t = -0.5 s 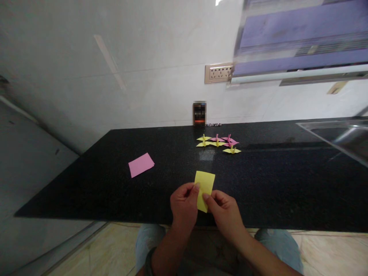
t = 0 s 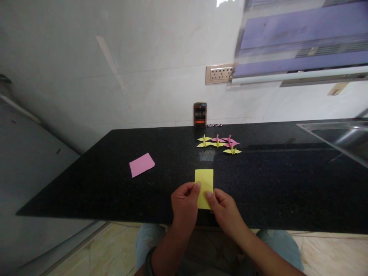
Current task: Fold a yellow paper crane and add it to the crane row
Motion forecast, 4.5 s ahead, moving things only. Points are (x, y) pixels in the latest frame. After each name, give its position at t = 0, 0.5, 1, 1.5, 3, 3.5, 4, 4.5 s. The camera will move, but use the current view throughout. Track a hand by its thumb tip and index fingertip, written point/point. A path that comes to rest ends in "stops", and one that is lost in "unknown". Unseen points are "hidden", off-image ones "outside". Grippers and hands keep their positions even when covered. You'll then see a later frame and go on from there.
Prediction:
yellow origami paper: (204, 189) (203, 187) (205, 186) (206, 190) (206, 199) (200, 195) (210, 210) (209, 200)
left hand: (201, 185)/(202, 188) (198, 183)/(200, 186) (200, 184)/(202, 188) (199, 187)/(201, 191) (202, 193)/(202, 199) (197, 190)/(197, 196) (206, 201)/(207, 210) (198, 195)/(198, 197)
right hand: (206, 194)/(207, 203) (207, 200)/(209, 213) (198, 199)/(200, 202) (208, 198)/(209, 205) (206, 192)/(205, 193) (208, 199)/(212, 203) (213, 194)/(213, 196) (228, 193)/(229, 194)

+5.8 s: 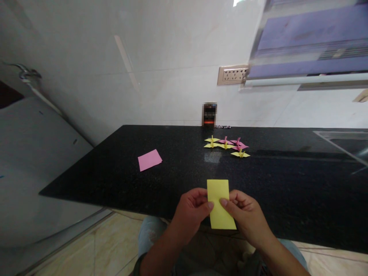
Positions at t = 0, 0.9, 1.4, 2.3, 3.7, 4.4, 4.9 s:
yellow origami paper: (220, 204) (223, 207) (222, 207) (218, 197) (224, 213) (222, 216) (209, 206)
left hand: (217, 205)/(217, 198) (219, 204)/(222, 211) (221, 209)/(221, 212) (216, 202)/(219, 212) (217, 215)/(216, 236) (221, 215)/(220, 218) (205, 195)/(206, 204)
right hand: (223, 201)/(224, 206) (232, 203)/(224, 206) (232, 203)/(222, 204) (224, 205)/(226, 215) (219, 196)/(225, 207) (222, 204)/(225, 213) (225, 197)/(229, 205)

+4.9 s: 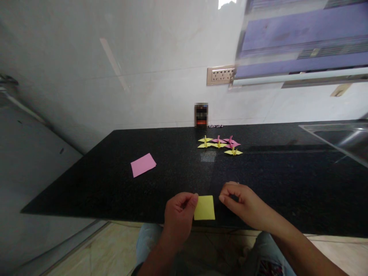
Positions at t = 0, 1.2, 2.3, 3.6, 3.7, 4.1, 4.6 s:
yellow origami paper: (204, 208) (213, 201) (208, 207) (202, 216) stops
left hand: (199, 197)/(201, 206) (197, 193)/(206, 196) (202, 200)/(203, 199) (202, 201)/(208, 207) (202, 202)/(207, 207) (201, 202)/(205, 207) (200, 199)/(204, 204)
right hand: (219, 196)/(224, 205) (215, 194)/(212, 187) (216, 196)/(211, 192) (224, 210)/(209, 204) (224, 213)/(209, 207) stops

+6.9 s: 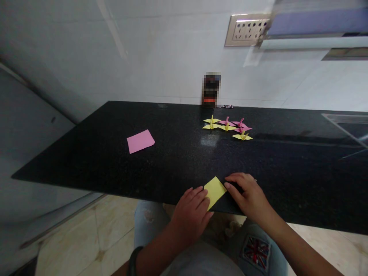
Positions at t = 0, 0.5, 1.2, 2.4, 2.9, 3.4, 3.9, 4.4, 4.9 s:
left hand: (211, 213)/(212, 202) (207, 212)/(210, 203) (206, 211)/(209, 202) (205, 212)/(209, 201) (214, 214)/(215, 194) (209, 212)/(209, 193) (214, 212)/(207, 186) (211, 212)/(209, 190) (199, 211)/(208, 191)
right hand: (227, 186)/(224, 182) (218, 187)/(217, 184) (221, 201)/(211, 196) (223, 202)/(213, 196) (223, 207)/(212, 196) (222, 207)/(213, 196) (225, 205)/(213, 196) (228, 211)/(220, 191) (222, 215)/(215, 195)

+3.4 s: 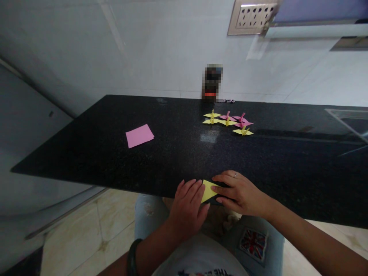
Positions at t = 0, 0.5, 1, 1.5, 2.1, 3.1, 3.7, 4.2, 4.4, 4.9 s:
yellow origami paper: (208, 190) (207, 191) (210, 189) (208, 191) (213, 195) (215, 191) (220, 200) (213, 186) (220, 195) (221, 192)
left hand: (208, 205)/(208, 187) (213, 206)/(207, 180) (209, 206)/(209, 184) (198, 204)/(207, 185) (206, 190)/(210, 198) (207, 185)/(212, 188) (213, 187)/(218, 193) (207, 180)/(210, 184) (218, 194)/(217, 196) (224, 195)/(223, 199)
right hand: (221, 200)/(212, 190) (224, 199)/(212, 190) (227, 204)/(219, 185) (221, 208)/(214, 189) (224, 203)/(220, 209) (221, 195)/(214, 190) (224, 195)/(216, 188) (226, 186)/(221, 188) (231, 181)/(225, 182) (217, 194)/(219, 196)

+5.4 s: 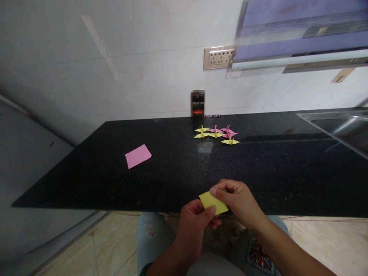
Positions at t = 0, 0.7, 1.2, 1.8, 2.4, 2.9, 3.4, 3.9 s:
yellow origami paper: (213, 203) (213, 205) (204, 192) (212, 197) stops
left hand: (214, 206)/(215, 208) (201, 192)/(211, 211) (205, 194)/(207, 204) (209, 208)/(210, 197) stops
right hand: (212, 190)/(213, 196) (211, 190)/(215, 197) (205, 195)/(211, 204) (214, 189)/(213, 195) (223, 194)/(222, 192) (219, 194)/(217, 191) (218, 200)/(210, 195) (216, 198)/(214, 201)

